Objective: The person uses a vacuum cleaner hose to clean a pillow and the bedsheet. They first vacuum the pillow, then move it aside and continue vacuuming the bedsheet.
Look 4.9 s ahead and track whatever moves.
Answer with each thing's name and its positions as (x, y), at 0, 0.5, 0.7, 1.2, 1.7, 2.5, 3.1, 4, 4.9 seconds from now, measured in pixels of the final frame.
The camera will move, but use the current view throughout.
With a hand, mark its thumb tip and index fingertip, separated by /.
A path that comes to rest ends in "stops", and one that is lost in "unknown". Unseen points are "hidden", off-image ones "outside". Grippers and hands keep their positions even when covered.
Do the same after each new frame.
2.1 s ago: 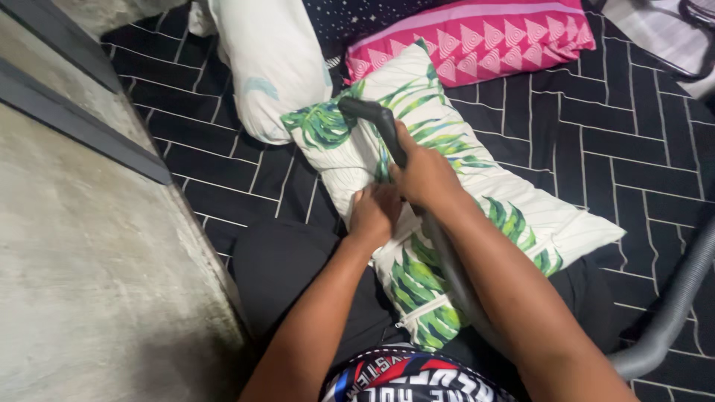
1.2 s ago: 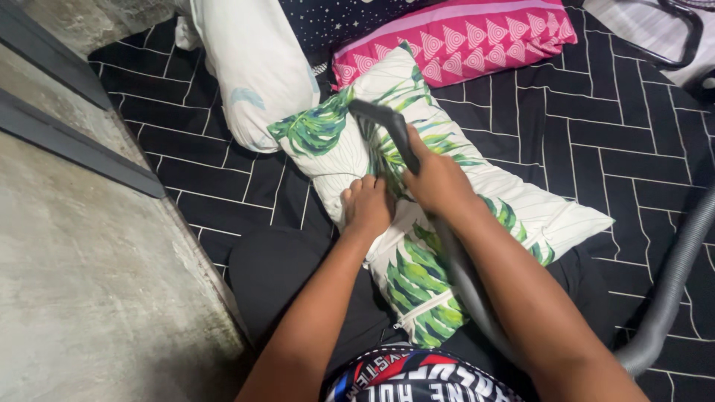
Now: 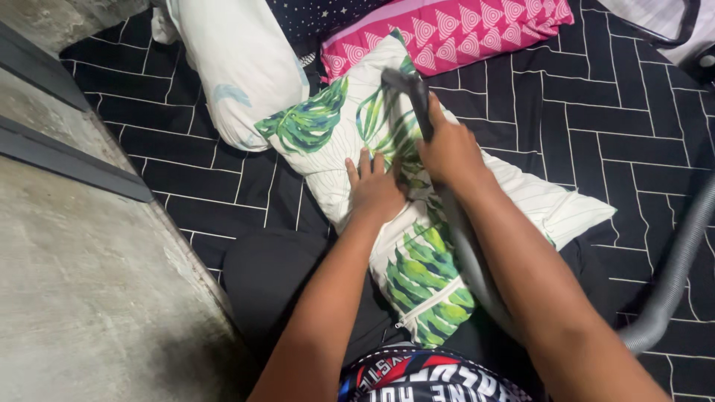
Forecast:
gray vacuum hose with black nozzle: (449, 201) (496, 277) (465, 217) (498, 281) (525, 322) (394, 226) (343, 247) (374, 223) (331, 234)
left hand: (403, 187)/(396, 159) (401, 187)/(396, 155) (400, 187)/(397, 154) (400, 187)/(395, 153) (399, 185)/(395, 153) (428, 192)/(389, 133) (385, 200)/(400, 148) (411, 184)/(431, 134) (371, 207)/(397, 149)
right hand: (421, 143)/(438, 91) (459, 211)/(475, 158) (438, 153)/(461, 104) (468, 213)/(486, 161) (488, 243)/(509, 189) (433, 132)/(397, 145) (453, 178)/(470, 156) stops

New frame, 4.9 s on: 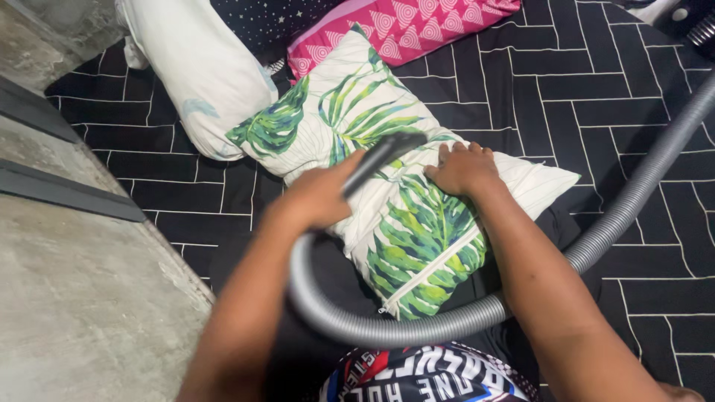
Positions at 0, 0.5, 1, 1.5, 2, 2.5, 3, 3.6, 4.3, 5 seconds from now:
gray vacuum hose with black nozzle: (304, 240) (352, 220) (322, 240) (273, 264) (342, 221) (338, 223) (285, 269) (303, 250) (318, 239) (403, 185)
left hand: (340, 208)/(358, 148) (385, 186)/(402, 134) (356, 212)/(373, 156) (315, 225)/(331, 163) (372, 181)/(394, 137) (364, 179)/(378, 132) (320, 226)/(329, 166) (332, 207)/(350, 153) (342, 194)/(361, 143) (429, 129)/(421, 119)
right hand: (425, 168)/(444, 146) (426, 169)/(446, 145) (426, 169)/(444, 152) (426, 167)/(444, 147) (428, 168)/(447, 144) (426, 168)/(445, 145) (426, 170)/(445, 148) (427, 170)/(446, 147) (430, 171)/(449, 147) (423, 130)/(424, 110)

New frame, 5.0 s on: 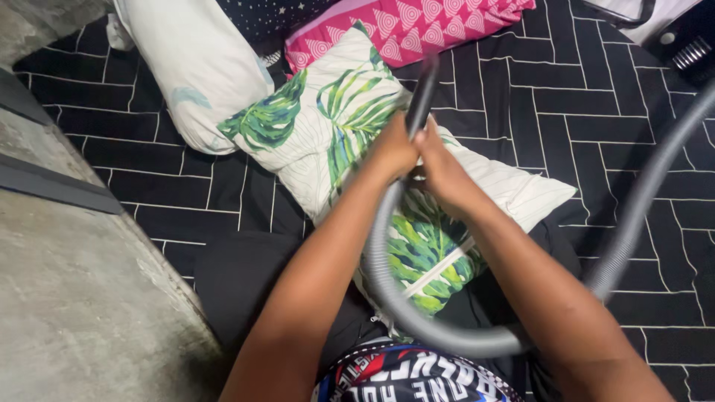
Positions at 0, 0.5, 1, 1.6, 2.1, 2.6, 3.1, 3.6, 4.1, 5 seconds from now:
gray vacuum hose with black nozzle: (395, 190) (501, 269) (424, 217) (455, 268) (467, 295) (409, 215) (455, 280) (478, 296) (422, 203) (412, 217)
left hand: (424, 135)/(416, 124) (380, 207)/(377, 186) (384, 224)/(392, 223) (381, 223)/(397, 217) (379, 220)/(390, 196) (386, 220)/(396, 208) (388, 219)/(395, 191) (382, 216)/(393, 194) (382, 220)/(395, 191) (382, 223)/(379, 225)
right hand: (420, 136)/(421, 115) (463, 235)/(451, 197) (375, 167)/(380, 125) (405, 219)/(411, 177) (412, 234)/(419, 186) (360, 154)/(369, 115) (403, 214)/(415, 174) (427, 230)/(439, 188) (379, 150)/(394, 111) (359, 160)/(366, 118)

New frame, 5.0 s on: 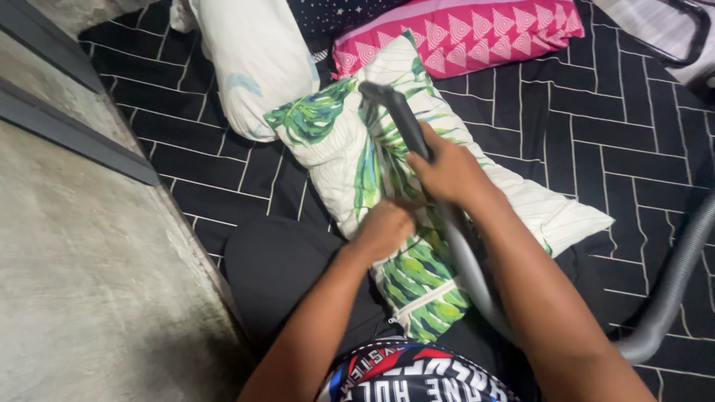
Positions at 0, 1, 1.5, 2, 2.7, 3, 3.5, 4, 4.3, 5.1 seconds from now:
white pillow with green leaf print: (416, 188) (412, 183) (421, 187) (418, 186) (414, 186) (416, 187) (412, 185) (412, 184) (416, 184) (434, 164)
gray vacuum hose with black nozzle: (451, 221) (493, 300) (427, 223) (434, 238) (467, 278) (424, 221) (501, 297) (507, 313) (491, 268) (552, 272)
left hand: (413, 225)/(409, 226) (394, 213)/(395, 184) (397, 217)/(395, 185) (398, 215)/(392, 187) (398, 220)/(399, 186) (398, 216)/(399, 201) (397, 217)/(394, 203) (395, 215)/(398, 193) (401, 214)/(407, 195) (437, 121)/(448, 116)
right hand: (409, 157)/(420, 118) (433, 237)/(442, 192) (381, 167)/(383, 127) (382, 185)/(384, 144) (411, 212)/(417, 169) (373, 162)/(382, 124) (444, 223)/(456, 184) (459, 230)/(475, 189) (448, 194)/(461, 159) (548, 199)/(588, 155)

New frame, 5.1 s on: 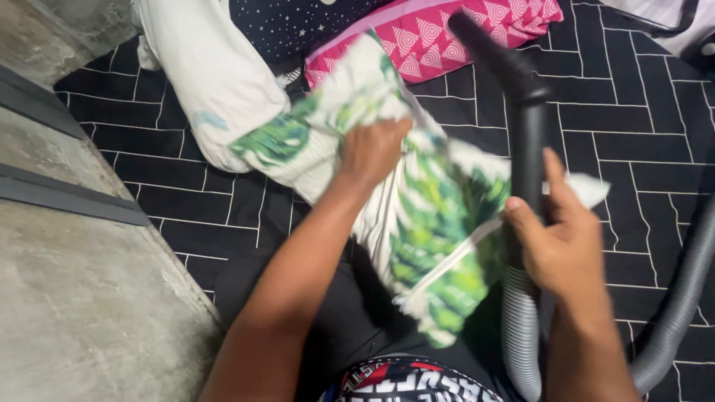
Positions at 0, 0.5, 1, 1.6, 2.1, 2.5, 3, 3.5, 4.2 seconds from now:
white pillow with green leaf print: (397, 179) (152, 66) (197, 69) stops
gray vacuum hose with black nozzle: (522, 277) (470, 246) (368, 234) (315, 306) (331, 279) (349, 247) (321, 287) (301, 315) (297, 312)
left hand: (397, 133)/(407, 126) (176, 19)/(155, 8) (375, 215)/(363, 187) (334, 265)/(311, 206) (347, 235)/(336, 176) (361, 207)/(342, 154) (333, 248)/(325, 185) (321, 271)/(321, 200) (321, 277)/(326, 204)
right hand: (507, 203)/(542, 151) (463, 178)/(487, 137) (354, 171)/(374, 147) (403, 213)/(395, 186) stops

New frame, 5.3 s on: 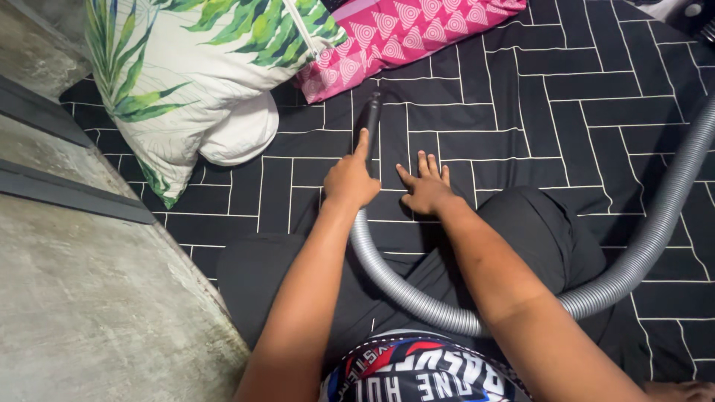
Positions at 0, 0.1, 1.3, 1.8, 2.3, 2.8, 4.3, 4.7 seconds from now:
gray vacuum hose with black nozzle: (359, 221) (350, 230) (368, 217) (316, 279) (356, 217) (372, 222) (347, 238) (345, 238)
left hand: (373, 184)/(364, 126) (366, 195)/(360, 135) (385, 179)/(386, 122) (336, 249)/(348, 183) (376, 188)/(388, 128) (398, 180)/(406, 123) (362, 202)/(368, 145) (360, 206)/(369, 145)
right hand: (404, 199)/(398, 164) (404, 200)/(397, 165) (406, 200)/(400, 164) (405, 201)/(422, 154) (407, 202)/(421, 154) (407, 201)/(422, 155) stops

